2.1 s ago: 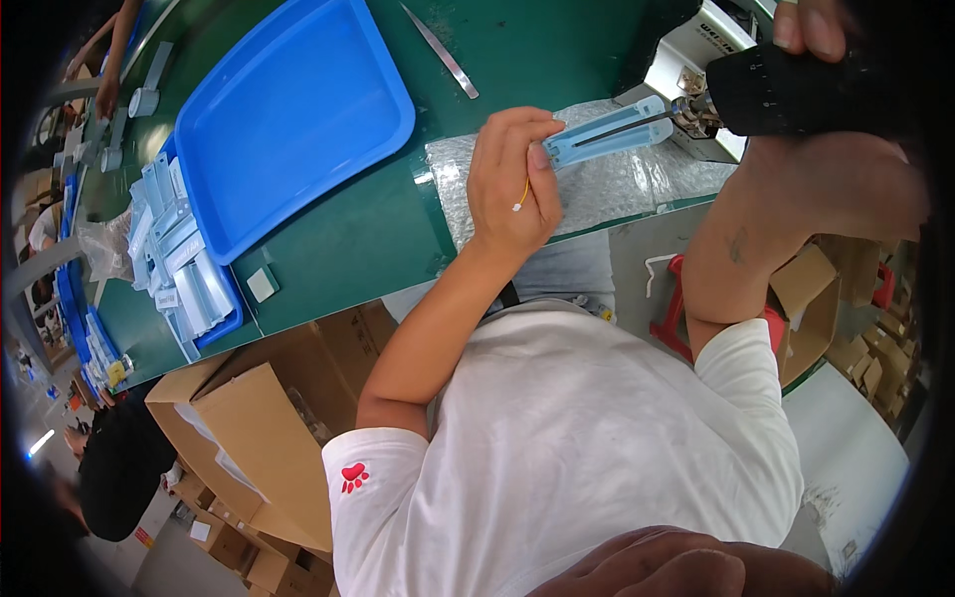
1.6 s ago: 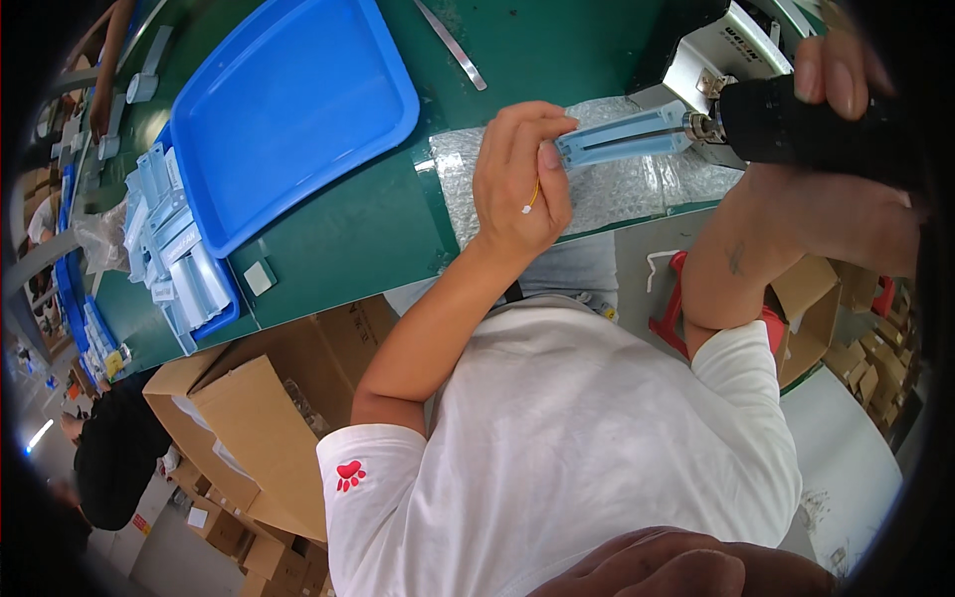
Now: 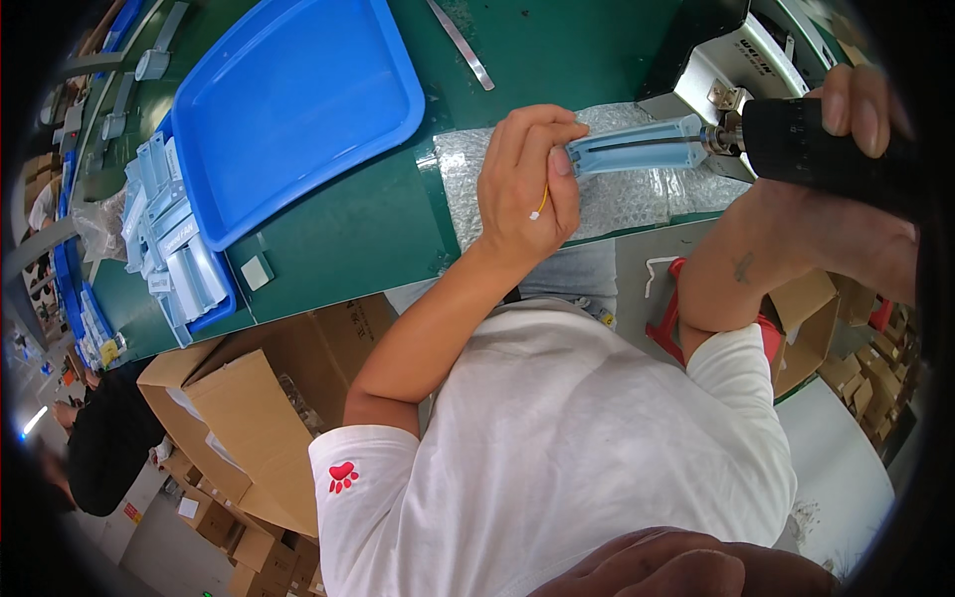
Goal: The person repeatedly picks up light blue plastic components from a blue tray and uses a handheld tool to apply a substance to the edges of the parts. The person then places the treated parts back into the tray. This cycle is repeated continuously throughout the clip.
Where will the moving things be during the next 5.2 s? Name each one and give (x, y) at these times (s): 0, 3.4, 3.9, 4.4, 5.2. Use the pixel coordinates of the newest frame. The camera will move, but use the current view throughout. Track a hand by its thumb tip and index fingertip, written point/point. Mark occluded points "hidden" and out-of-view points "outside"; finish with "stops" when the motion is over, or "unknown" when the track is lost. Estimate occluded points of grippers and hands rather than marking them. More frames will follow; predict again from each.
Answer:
black electric screwdriver: (828, 149) hidden hidden hidden (916, 231)
light blue plastic housing with wire: (627, 148) (608, 128) (618, 134) (623, 135) (596, 110)
left hand: (557, 141)/(574, 130) (552, 140)/(567, 119) (553, 141)/(574, 125) (553, 139)/(574, 125) (540, 138)/(557, 116)

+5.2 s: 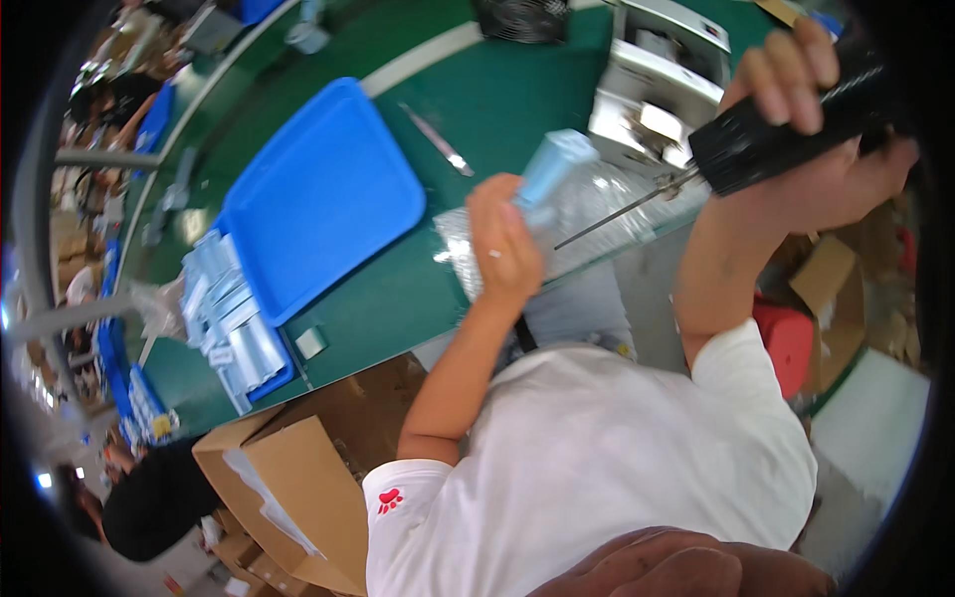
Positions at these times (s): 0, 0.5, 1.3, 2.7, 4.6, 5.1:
black electric screwdriver: (791, 119) (737, 70) (699, 107) (719, 120) hidden hidden
light blue plastic housing with wire: (546, 172) (538, 184) (572, 184) (586, 197) (558, 193) (565, 193)
left hand: (508, 205)/(521, 185) (506, 209)/(516, 186) (518, 205)/(535, 191) (521, 209)/(539, 194) (518, 211)/(528, 191) (520, 210)/(530, 190)

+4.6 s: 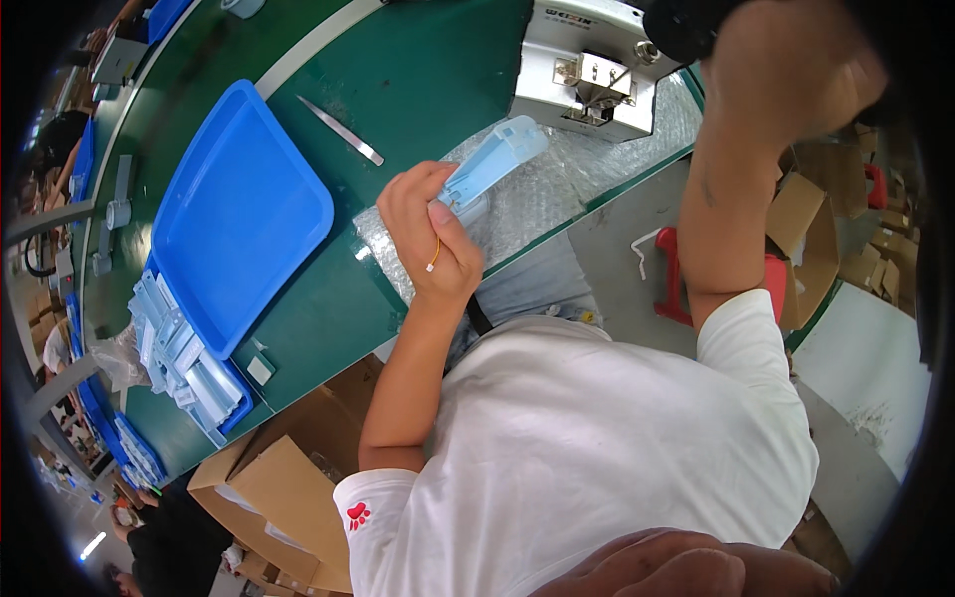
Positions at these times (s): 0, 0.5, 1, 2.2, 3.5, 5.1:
black electric screwdriver: hidden hidden hidden (659, 81) (770, 76) (701, 20)
light blue plastic housing with wire: (486, 164) (491, 164) (502, 159) (501, 163) outside outside
light blue plastic housing with wire: (119, 200) (119, 200) (119, 200) (119, 200) (132, 167) (490, 159)
left hand: (437, 198)/(447, 171) (438, 196)/(449, 169) (441, 192)/(454, 170) (445, 195)/(454, 173) (154, 169)/(133, 155) (443, 180)/(460, 177)

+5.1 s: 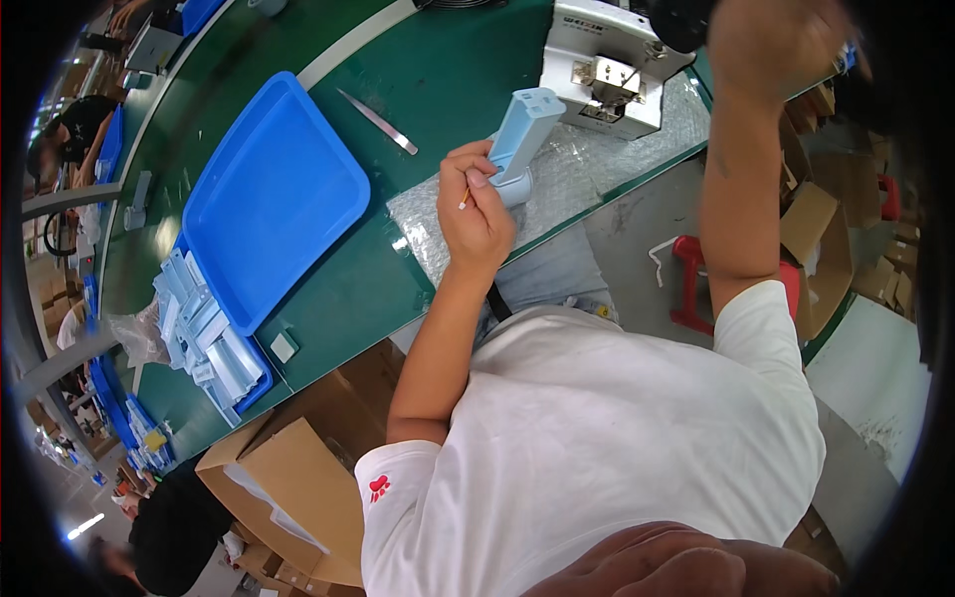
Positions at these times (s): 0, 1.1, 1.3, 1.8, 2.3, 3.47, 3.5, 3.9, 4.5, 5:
black electric screwdriver: (686, 21) (623, 29) (639, 41) hidden (719, 1) outside outside (826, 32) (718, 11) (697, 42)
light blue plastic housing with wire: (518, 142) (518, 144) (524, 147) (503, 138) (533, 148) (516, 177) (515, 172) (517, 149) (540, 156) (552, 156)
left hand: (474, 168)/(488, 166) (491, 178)/(490, 167) (489, 181)/(489, 170) (459, 172)/(468, 147) (491, 174)/(503, 156) (484, 182)/(496, 168) (484, 180)/(494, 166) (476, 178)/(484, 159) (495, 177)/(505, 159) (499, 173)/(510, 158)

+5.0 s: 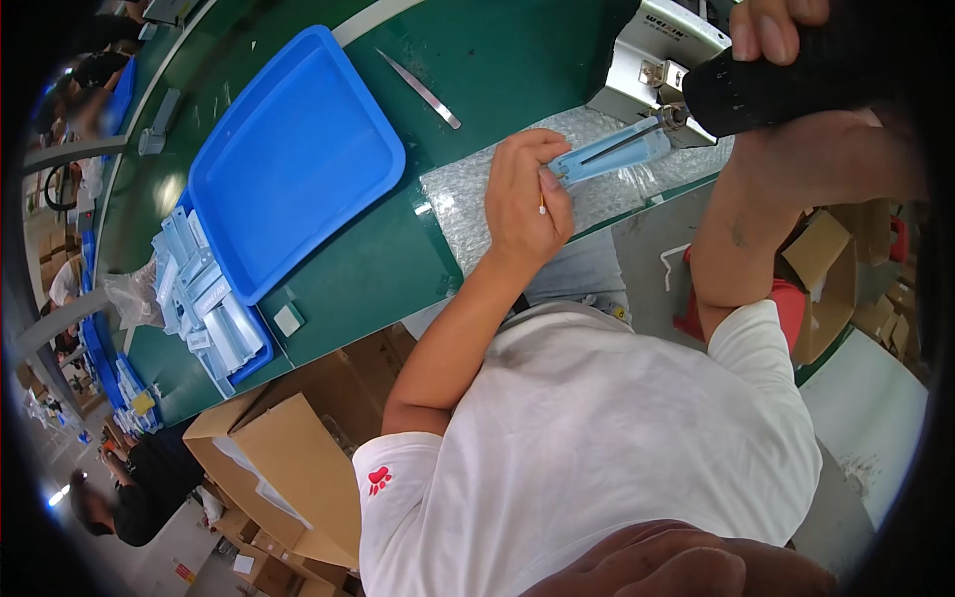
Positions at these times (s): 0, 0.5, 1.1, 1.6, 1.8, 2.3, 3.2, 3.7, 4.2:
black electric screwdriver: (791, 82) (753, 78) hidden hidden (858, 75) (845, 88) (825, 107) (824, 61) (836, 107)
light blue plastic housing with wire: (609, 154) (603, 159) (557, 167) outside outside outside stops
light blue plastic housing with wire: (157, 127) (157, 127) (157, 127) (157, 127) (157, 127) (153, 113) (244, 44) (590, 121) (591, 130)
left hand: (548, 162)/(559, 148) (547, 162)/(560, 148) (536, 165)/(546, 150) outside outside (173, 116)/(154, 91) (265, 63)/(298, 56) (528, 130)/(531, 125) (528, 139)/(536, 130)

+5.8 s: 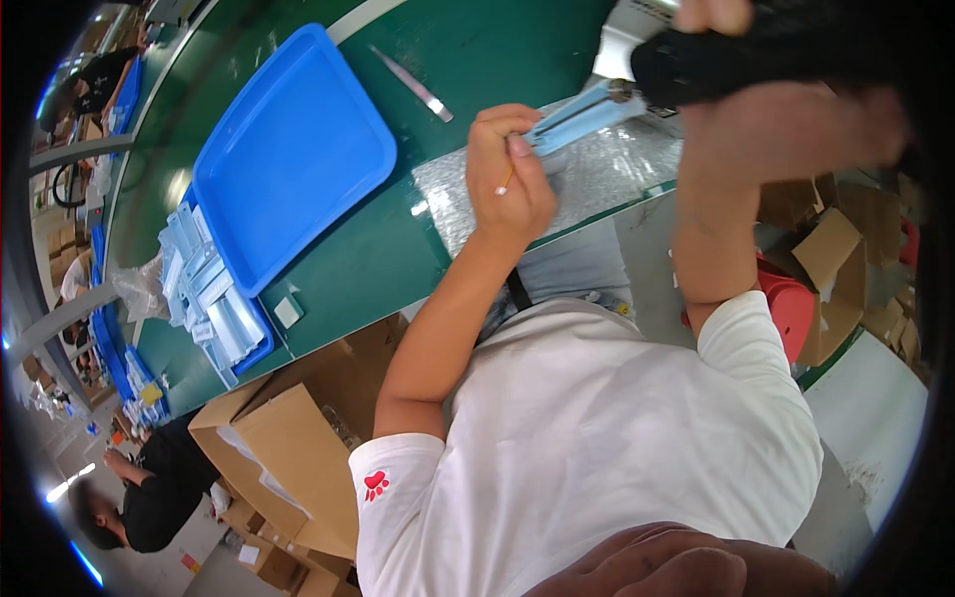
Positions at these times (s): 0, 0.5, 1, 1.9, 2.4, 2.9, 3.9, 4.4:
black electric screwdriver: (746, 60) (788, 77) (820, 93) (749, 70) (759, 51) (769, 29) (742, 36) (754, 68)

